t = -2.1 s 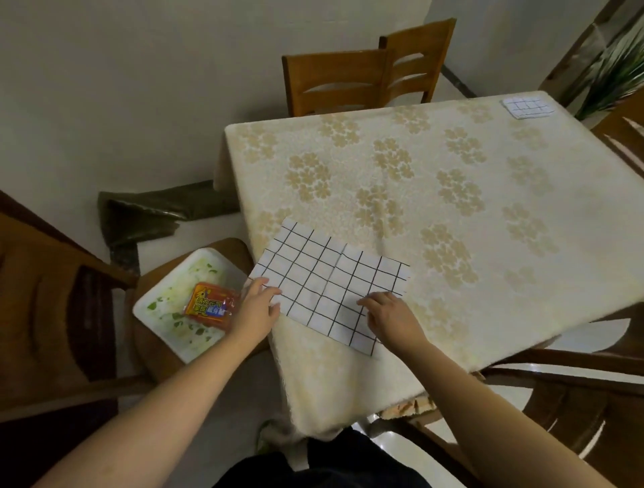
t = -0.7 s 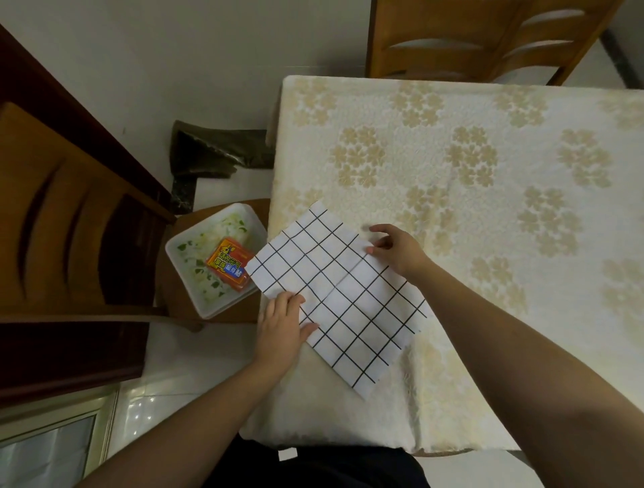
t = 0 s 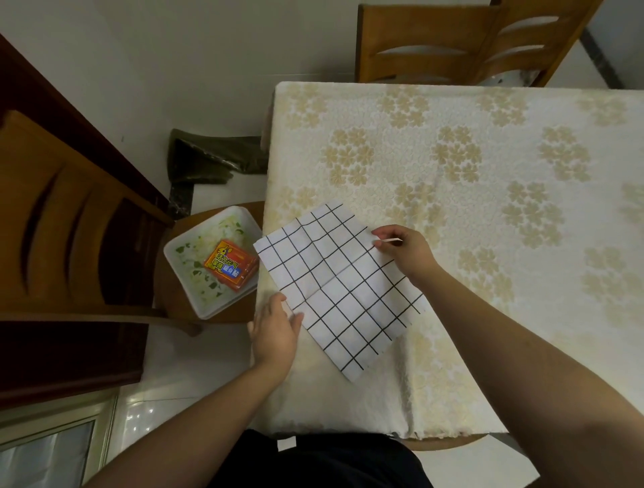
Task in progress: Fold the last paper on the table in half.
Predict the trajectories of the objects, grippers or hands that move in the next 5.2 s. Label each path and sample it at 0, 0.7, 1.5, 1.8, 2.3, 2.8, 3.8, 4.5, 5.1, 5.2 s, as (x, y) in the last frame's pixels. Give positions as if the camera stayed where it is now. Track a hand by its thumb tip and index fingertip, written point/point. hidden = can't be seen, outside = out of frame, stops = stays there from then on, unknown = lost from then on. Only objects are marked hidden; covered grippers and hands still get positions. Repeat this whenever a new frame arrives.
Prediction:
white grid-patterned paper: (339, 287) (346, 289) (344, 248) (340, 265) (316, 312) (314, 305) (314, 289) (330, 319) (319, 324) (316, 328)
left hand: (300, 313)/(285, 299) (293, 302)/(289, 296) (291, 212)/(294, 198) (276, 242)/(285, 234) (258, 305)/(258, 297) (285, 325)/(286, 328) (278, 279)/(279, 293) (286, 327)/(282, 320) (277, 323)/(277, 317) (272, 329)/(275, 313)
right hand: (373, 241)/(372, 234) (388, 252)/(384, 246) (416, 257)/(420, 253) (409, 313)/(408, 308) (359, 368)/(346, 355) (359, 291)/(357, 283) (348, 257)/(351, 266) (356, 355)/(367, 354) (351, 352)/(349, 343) (345, 358)/(344, 351)

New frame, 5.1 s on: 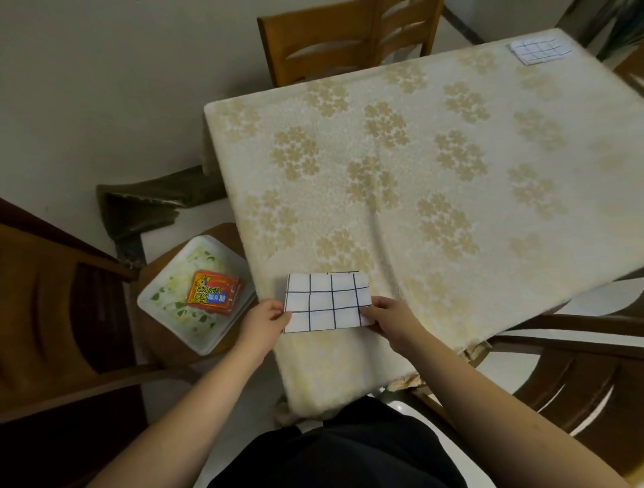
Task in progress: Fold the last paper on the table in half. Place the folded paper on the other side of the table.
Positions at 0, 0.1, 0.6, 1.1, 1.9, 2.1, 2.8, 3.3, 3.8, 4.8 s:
white grid-patterned paper: (327, 301) (327, 304) (319, 333) (381, 400) outside outside outside outside outside outside
left hand: (290, 314)/(287, 309) (287, 319)/(285, 305) (276, 320)/(279, 319) (338, 368)/(337, 359) outside outside outside outside outside outside
right hand: (363, 313)/(358, 308) (361, 319)/(357, 314) (352, 352)/(362, 358) (422, 424)/(423, 414) outside outside outside outside outside outside

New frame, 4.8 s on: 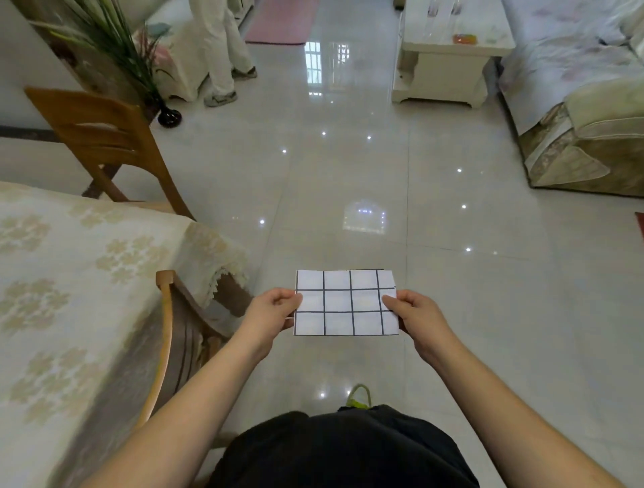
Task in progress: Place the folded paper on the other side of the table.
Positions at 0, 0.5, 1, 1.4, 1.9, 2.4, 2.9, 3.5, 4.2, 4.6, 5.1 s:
white grid-patterned paper: (346, 302) (323, 227) (273, 156) (262, 115) (238, 84) (184, 60) (137, 41) (68, 16) outside outside outside
left hand: (301, 296)/(300, 298) (284, 227)/(284, 229) (239, 158)/(240, 159) (233, 123)/(233, 123) (212, 95)/(213, 97) (157, 68)/(160, 70) (114, 50)/(116, 48) (45, 21)/(48, 21) outside outside outside
right hand: (384, 299)/(381, 301) (354, 218)/(352, 220) (301, 147)/(300, 150) (284, 104)/(284, 104) (255, 71)/(255, 70) (202, 51)/(201, 52) (151, 31)/(151, 34) (79, 8)/(78, 9) outside outside outside

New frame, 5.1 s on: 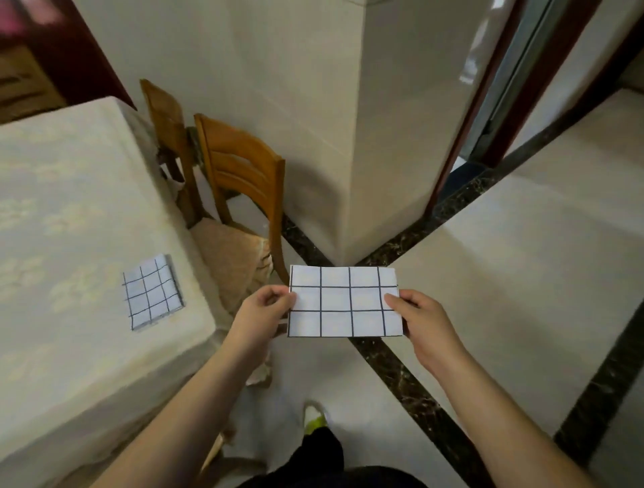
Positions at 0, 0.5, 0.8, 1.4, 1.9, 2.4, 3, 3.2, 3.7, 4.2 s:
white grid-patterned paper: (343, 302) (290, 235) (267, 213) (200, 228) (159, 267) (153, 283) (148, 286) (144, 284) (153, 292) (153, 294)
left hand: (294, 292)/(296, 295) (250, 243)/(253, 245) (232, 226)/(236, 228) (181, 259)/(182, 259) (152, 302)/(157, 302) (149, 315)/(152, 318) (146, 314)/(146, 319) (150, 295)/(126, 308) (163, 289)/(132, 308) (165, 289)/(130, 307)
right hand: (386, 296)/(383, 292) (320, 219)/(318, 218) (289, 194)/(288, 195) (203, 203)/(203, 206) (149, 238)/(153, 239) (139, 262)/(141, 261) (134, 264)/(135, 263) (127, 269)/(118, 274) (154, 288)/(134, 294) (156, 289)/(135, 297)

